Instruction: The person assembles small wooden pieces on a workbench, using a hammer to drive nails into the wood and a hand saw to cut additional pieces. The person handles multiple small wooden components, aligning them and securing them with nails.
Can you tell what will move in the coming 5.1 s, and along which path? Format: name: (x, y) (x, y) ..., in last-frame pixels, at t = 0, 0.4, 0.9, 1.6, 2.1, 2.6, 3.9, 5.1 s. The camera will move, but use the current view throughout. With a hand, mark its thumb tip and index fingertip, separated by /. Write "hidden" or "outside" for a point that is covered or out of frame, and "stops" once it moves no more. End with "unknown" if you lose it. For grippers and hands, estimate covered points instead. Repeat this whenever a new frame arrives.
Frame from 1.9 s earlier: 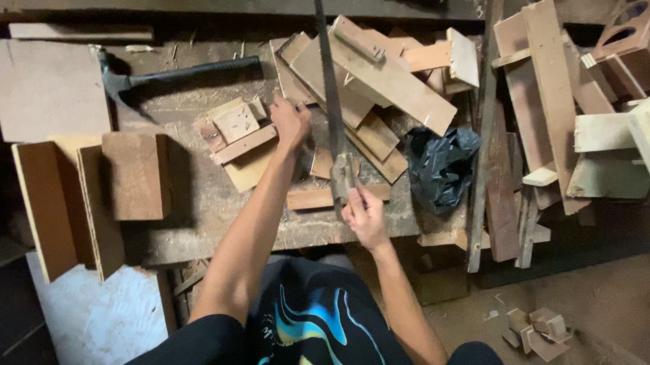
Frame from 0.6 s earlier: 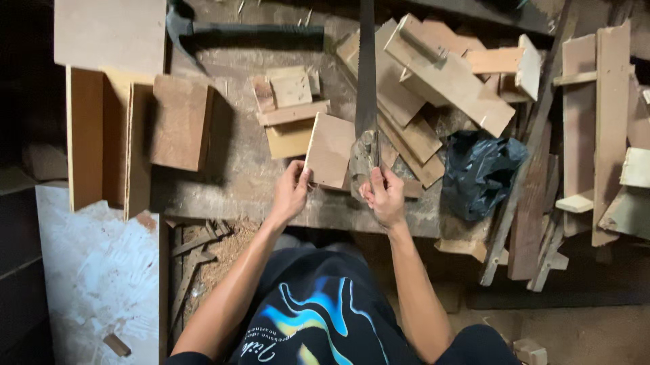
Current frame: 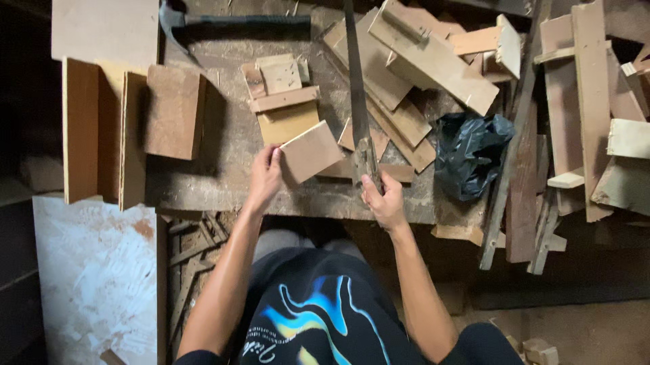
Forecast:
hand saw: (359, 106) (348, 103) (328, 104) (333, 102) (342, 92) (336, 77) (320, 88) (320, 88)
square plywood panel: (311, 152) (296, 128) (294, 129) (295, 134) (299, 146) (260, 167) (292, 173) (265, 158)
small nailed wooden assembly: (282, 94) (282, 94) (282, 94) (286, 93) (301, 106) (262, 126) (298, 135) (271, 115)
small reddish-brown plywood offcut: (372, 140) (372, 140) (372, 140) (372, 140) (372, 140) (372, 140) (347, 143) (402, 176)
left hand: (279, 146)/(283, 144) (263, 122)/(251, 119) (256, 117)/(248, 119) (300, 159)/(252, 97) (297, 146)/(275, 121) (259, 169)/(244, 148) (291, 174)/(283, 156) (261, 156)/(250, 140)
right hand: (363, 179)/(363, 184) (357, 178)/(357, 184) (347, 178)/(345, 177) (351, 172)/(350, 163) (376, 163)/(389, 136) (376, 133)/(381, 109) (341, 159)/(348, 133) (347, 163)/(354, 165)

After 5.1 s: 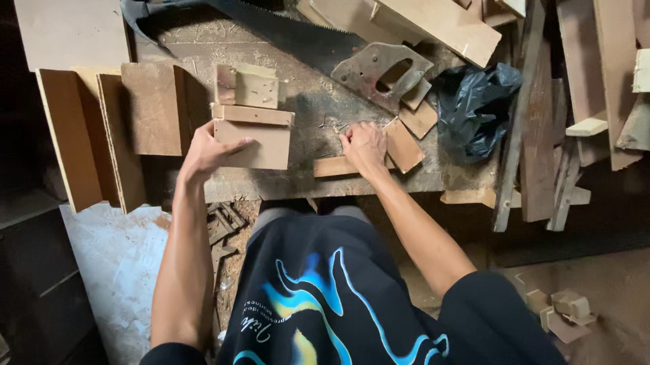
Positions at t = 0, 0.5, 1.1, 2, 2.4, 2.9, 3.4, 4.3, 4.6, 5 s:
black claw hammer: (178, 4) (178, 4) (178, 4) (178, 4) (188, 33) (188, 18) (237, 3) (324, 156) (319, 160) (314, 165)
square plywood panel: (254, 145) (272, 127) (280, 129) (280, 129) (280, 129) (280, 129) (280, 129) (281, 113) stops
small nailed wooden assembly: (251, 99) (311, 119) (308, 112) stops
left hand: (249, 144)/(236, 128) (277, 118)/(266, 97) (264, 102)/(243, 73) (226, 49)/(227, 46) (213, 24)/(209, 14) (219, 32)/(216, 25) (242, 112)/(240, 105) (286, 124)/(282, 118) stops
right hand: (342, 139)/(350, 140) (369, 141)/(373, 142) (304, 123)/(302, 119) (258, 20)/(249, 0) (264, 40)/(247, 25) (247, 37)/(240, 20) (293, 62)/(298, 37) (335, 175)/(346, 183) (336, 173)/(345, 187) (331, 179)/(341, 189)

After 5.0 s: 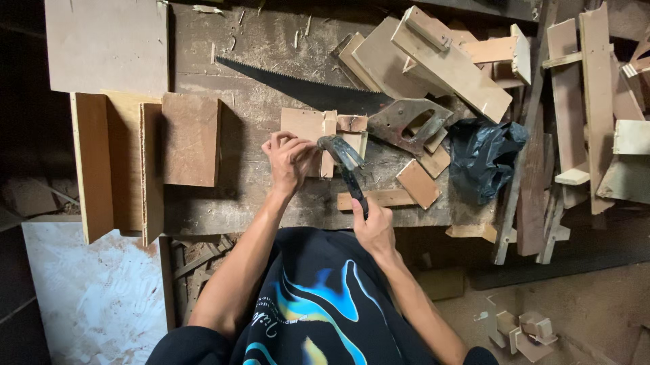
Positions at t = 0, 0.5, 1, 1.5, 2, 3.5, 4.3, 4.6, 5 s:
black claw hammer: (352, 185) (341, 159) (335, 179) (333, 175) (338, 172) stops
square plywood panel: (303, 136) (304, 131) (294, 115) (292, 117) (294, 117) (298, 119) stops
left hand: (317, 147)/(314, 142) (317, 146)/(317, 141) (305, 135)/(305, 130) (308, 136)/(305, 132) (310, 136)/(304, 130) (313, 139)/(310, 131) stops
right hand: (355, 199)/(361, 209) (336, 176)/(336, 182) (334, 190)/(334, 198) (338, 187)/(342, 199) (339, 184)/(344, 191) (339, 186)/(345, 195) (342, 184)/(347, 191) (340, 185)/(346, 196) (342, 186)/(349, 197)

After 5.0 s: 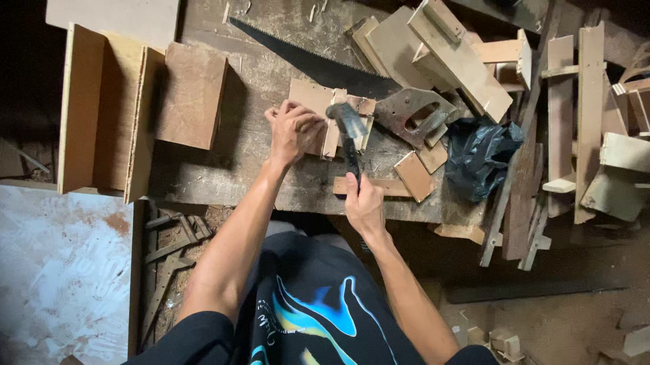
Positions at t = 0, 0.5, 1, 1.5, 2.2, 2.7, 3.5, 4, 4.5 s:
left hand: (324, 125)/(320, 120) (321, 129)/(320, 122) (323, 128)/(319, 122) (323, 126)/(320, 121) (322, 129)/(320, 123) (324, 131)/(321, 124) (326, 130)/(324, 123) (305, 135)/(296, 133) (308, 135)/(297, 132)

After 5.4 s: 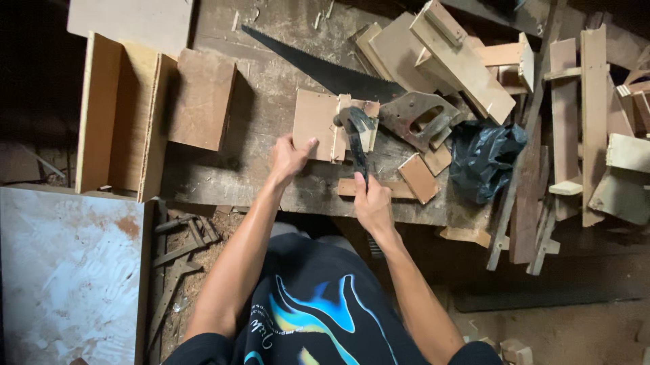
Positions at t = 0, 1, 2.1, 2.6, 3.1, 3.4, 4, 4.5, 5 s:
black claw hammer: (359, 157) (347, 161) (351, 162) (362, 153) (351, 155) (353, 155) (362, 151) (370, 149) (351, 156)

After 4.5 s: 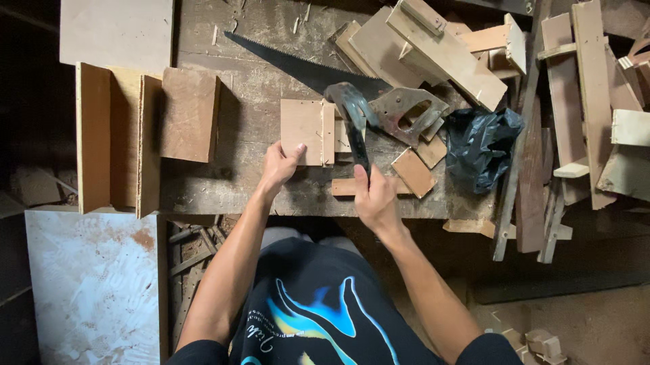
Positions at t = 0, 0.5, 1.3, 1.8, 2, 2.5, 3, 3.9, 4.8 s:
black claw hammer: (359, 147) (341, 156) (339, 159) (340, 164) (344, 158) (346, 156) (345, 154) (335, 158) (342, 159)
right hand: (355, 171)/(358, 186) (346, 173)/(356, 184) (344, 179)/(349, 187) (345, 179)/(350, 195) (346, 181)/(350, 189) (346, 177)/(350, 184) (347, 171)/(355, 183) (338, 173)/(351, 183) (349, 176)/(356, 186)

